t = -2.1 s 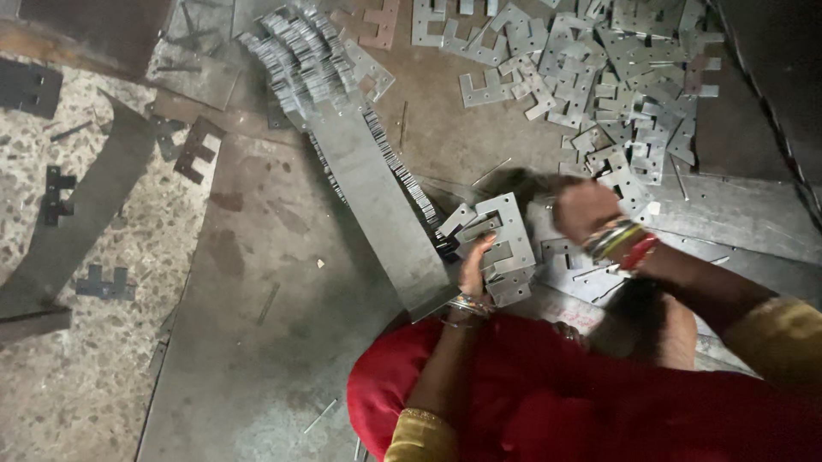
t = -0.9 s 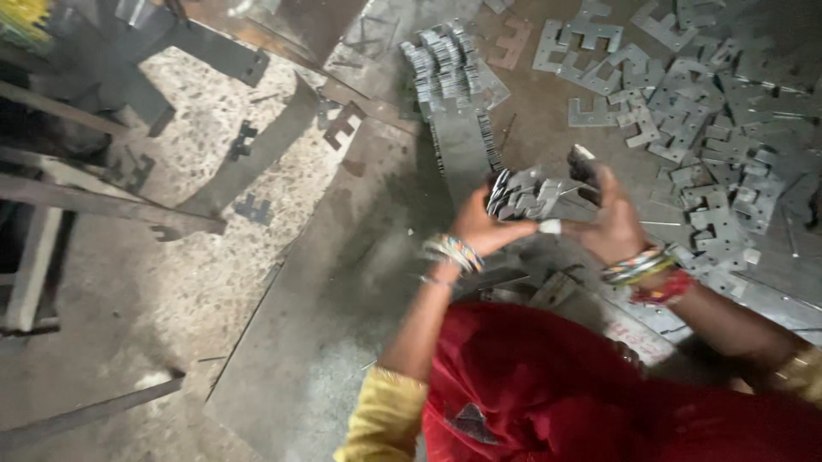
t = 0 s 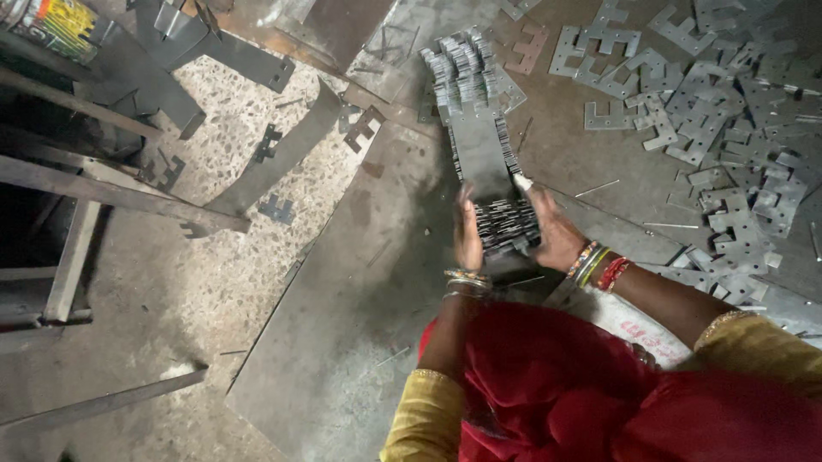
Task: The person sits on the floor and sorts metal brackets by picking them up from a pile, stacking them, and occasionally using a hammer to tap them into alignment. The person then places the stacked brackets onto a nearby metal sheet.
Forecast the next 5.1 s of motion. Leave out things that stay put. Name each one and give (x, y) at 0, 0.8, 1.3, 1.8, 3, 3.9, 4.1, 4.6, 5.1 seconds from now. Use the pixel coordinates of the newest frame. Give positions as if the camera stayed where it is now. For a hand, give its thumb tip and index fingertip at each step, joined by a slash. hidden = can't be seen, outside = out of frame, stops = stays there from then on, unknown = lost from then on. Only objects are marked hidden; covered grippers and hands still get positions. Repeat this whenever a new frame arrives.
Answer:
stack of E-shaped metal brackets: (506, 225) (514, 221) (509, 223) (499, 229) (481, 127) (494, 110) stops
notched metal striking tool: hidden hidden hidden hidden hidden (776, 218) (767, 186) (767, 184) (785, 173)
E-shaped metal bracket: hidden hidden hidden hidden hidden (681, 259) (664, 262) (664, 258) (643, 233)
left hand: (464, 207)/(467, 186) (481, 208)/(490, 201) (493, 200)/(489, 188) (450, 203)/(464, 181) (495, 156)/(476, 112) (659, 274)/(650, 250) (647, 277)/(645, 252) (642, 276)/(636, 248) (625, 245)/(612, 243)
right hand: (524, 241)/(524, 178) (522, 242)/(532, 176) (534, 246)/(532, 183) (526, 251)/(524, 181) (669, 244)/(693, 194) (794, 226)/(801, 212) (767, 202)/(799, 199) (755, 200)/(796, 187) (783, 202)/(810, 186)

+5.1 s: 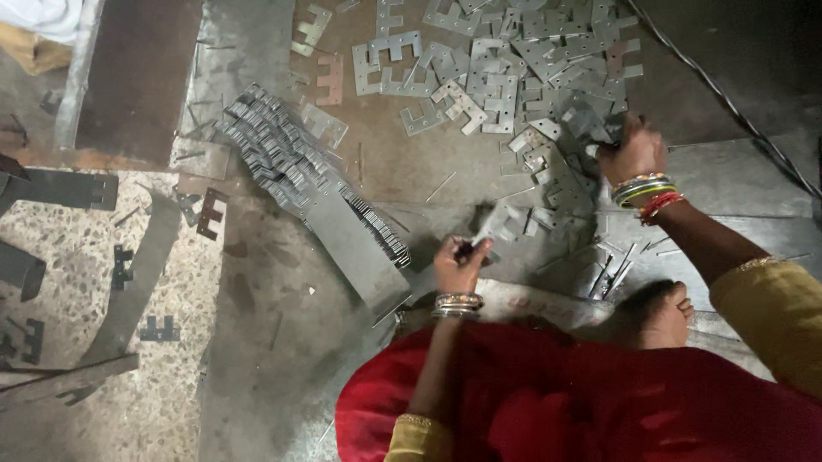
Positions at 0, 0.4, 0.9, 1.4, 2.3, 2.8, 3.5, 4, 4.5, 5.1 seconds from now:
notched metal striking tool: (591, 126) (602, 143) (526, 236) (511, 234) (508, 237) (519, 236) (516, 233) (572, 185) (747, 197) (736, 235)
E-shaped metal bracket: (497, 227) (473, 228) (482, 231) (473, 230) (475, 231) (478, 232) (477, 229) (485, 228) (498, 222) (489, 226)
left hand: (487, 244)/(477, 246) (476, 231)/(467, 234) (480, 233)/(472, 236) (481, 233)/(472, 240) (484, 232)/(474, 238) (484, 230)/(475, 237) (483, 228)/(474, 234) (484, 232)/(472, 233) (484, 223)/(472, 235) (486, 222)/(473, 233)
right hand: (600, 151)/(614, 130) (602, 165)/(614, 148) (530, 264)/(537, 247) (544, 270)/(532, 244) (526, 260)/(530, 241) (534, 262)/(536, 244) (531, 259)/(532, 239) (572, 216)/(579, 195) (738, 204)/(770, 181) (737, 235)/(752, 225)

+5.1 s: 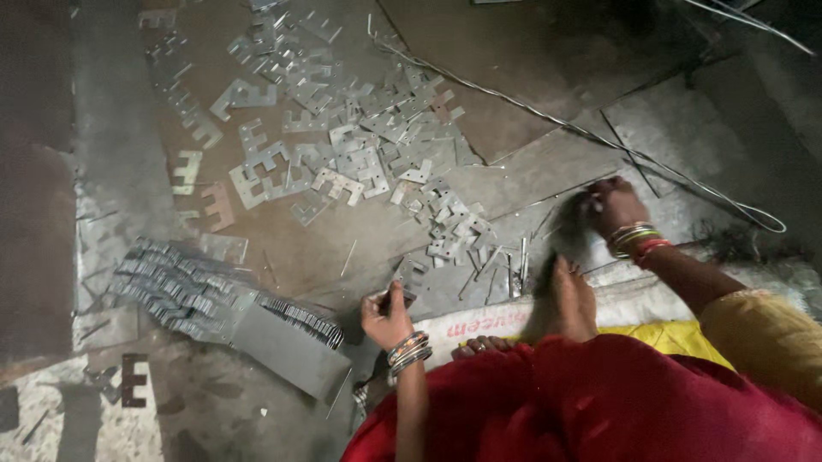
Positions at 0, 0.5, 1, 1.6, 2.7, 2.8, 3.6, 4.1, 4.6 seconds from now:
notched metal striking tool: (587, 205) (482, 213) (508, 190) (496, 199) (416, 280) (428, 289) (439, 293) (439, 284) (430, 290)
E-shaped metal bracket: (399, 285) (395, 288) (396, 292) (395, 291) (410, 295) (411, 300) (415, 306) (412, 300) (408, 303)
left hand: (395, 283)/(389, 297) (395, 290)/(390, 302) (396, 291)/(391, 303) (396, 289)/(390, 302) (399, 287)/(399, 292) (401, 294)/(402, 299) (407, 295)/(405, 299) stops
right hand: (586, 205)/(592, 193) (499, 219)/(497, 205) (525, 198)/(525, 190) (514, 210)/(519, 188) (453, 295)/(444, 279) (456, 302)/(442, 286) (468, 308)/(455, 288) (463, 306)/(452, 278) (459, 303)/(456, 291)

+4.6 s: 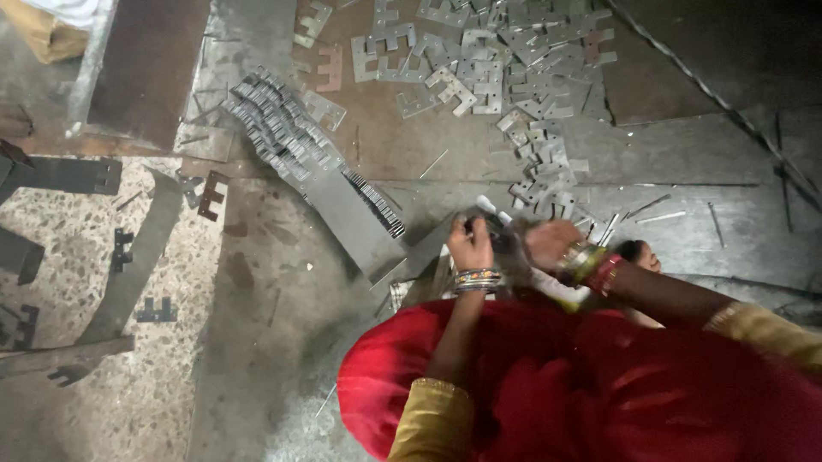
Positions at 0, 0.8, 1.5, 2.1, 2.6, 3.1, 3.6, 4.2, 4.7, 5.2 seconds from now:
notched metal striking tool: (503, 221) (511, 232) (505, 220) (527, 218) (544, 183) (588, 185) (585, 190) (652, 148) (620, 162) (638, 159)
E-shaped metal bracket: (478, 223) (476, 226) (476, 223) (469, 224) (463, 207) (460, 201) (463, 202) (463, 202) (463, 202) hidden
left hand: (478, 218)/(476, 223) (474, 220)/(474, 229) (475, 221)/(476, 227) (471, 222)/(469, 229) (461, 212)/(449, 214) (477, 216)/(464, 208) (503, 227)/(496, 219) (522, 182)/(512, 176) (528, 144)/(531, 132) (513, 148)/(510, 132)
right hand: (526, 244)/(528, 232) (532, 246)/(532, 233) (525, 240)/(521, 222) (539, 232)/(525, 219) (569, 196)/(562, 195) (602, 188)/(598, 180) (590, 213)/(608, 195) (657, 181)/(656, 140) (663, 179)/(656, 147) (658, 174)/(660, 158)

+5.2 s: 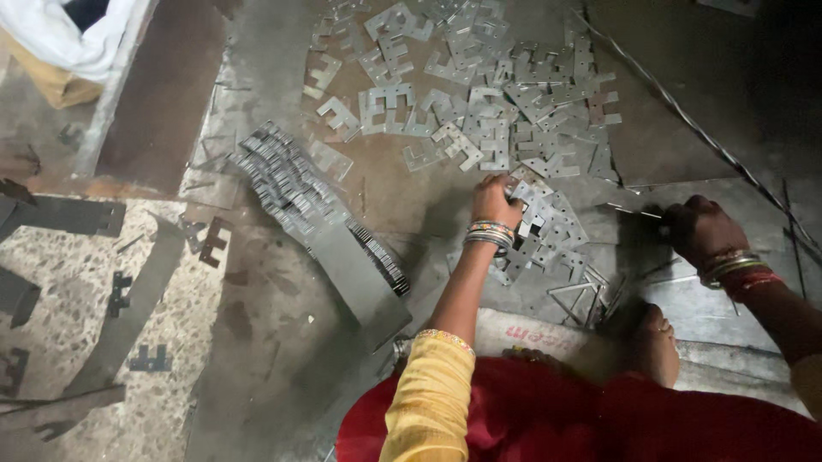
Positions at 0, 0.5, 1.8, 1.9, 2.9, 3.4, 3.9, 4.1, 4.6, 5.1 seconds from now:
notched metal striking tool: (640, 213) (575, 222) (498, 237) (501, 245) (502, 247) (606, 201) (620, 201) stops
E-shaped metal bracket: (520, 195) (477, 216) (469, 242) (470, 246) (466, 244) (459, 222) (474, 214) (466, 220) stops
left hand: (516, 200)/(513, 185) (485, 222)/(472, 223) (470, 240)/(466, 241) (471, 239)/(466, 240) (466, 241)/(463, 247) (474, 232)/(455, 230) (501, 235)/(493, 211) (528, 241)/(533, 208) (532, 247)/(517, 226) (537, 222)/(546, 208)
right hand: (660, 229)/(662, 213) (606, 250)/(600, 234) (531, 272)/(529, 250) (533, 279)/(527, 250) (527, 265)/(526, 258) (607, 233)/(608, 216) (623, 233)/(631, 223) (624, 234)/(632, 224) stops

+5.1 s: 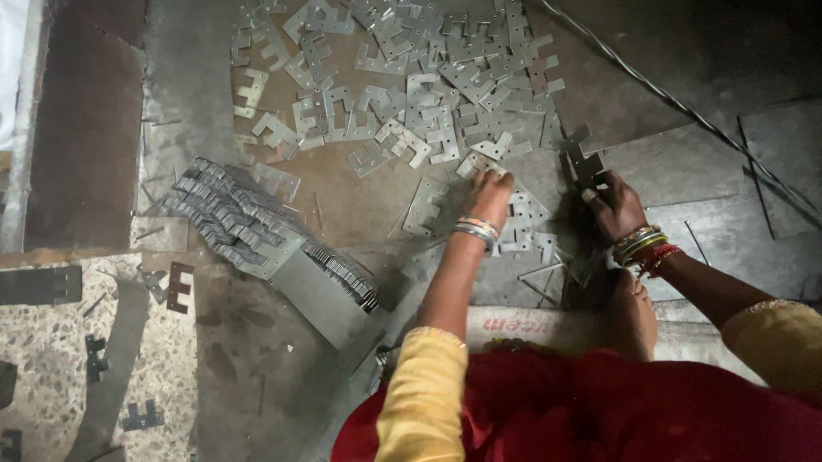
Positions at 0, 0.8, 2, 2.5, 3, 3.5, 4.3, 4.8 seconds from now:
notched metal striking tool: (583, 160) (490, 237) (481, 237) (496, 246) (505, 243) (584, 161) (567, 179) (507, 251)
E-shaped metal bracket: (498, 193) (453, 247) (450, 252) (452, 248) (455, 247) (443, 240) stops
E-shaped metal bracket: hidden hidden hidden hidden hidden (516, 242) (482, 258) (464, 264)
left hand: (500, 195)/(507, 179) (455, 244)/(456, 250) (458, 247)/(461, 254) (464, 248)/(462, 250) (458, 247)/(459, 251) (458, 242)/(451, 263) (473, 253)/(464, 253) (467, 260)/(463, 266)
right hand: (587, 194)/(598, 183) (511, 266)/(510, 251) (509, 274)/(508, 258) (518, 278)/(519, 266) (525, 264)/(527, 251) (590, 202)/(595, 191) (572, 211)/(580, 205) (523, 275)/(518, 257)

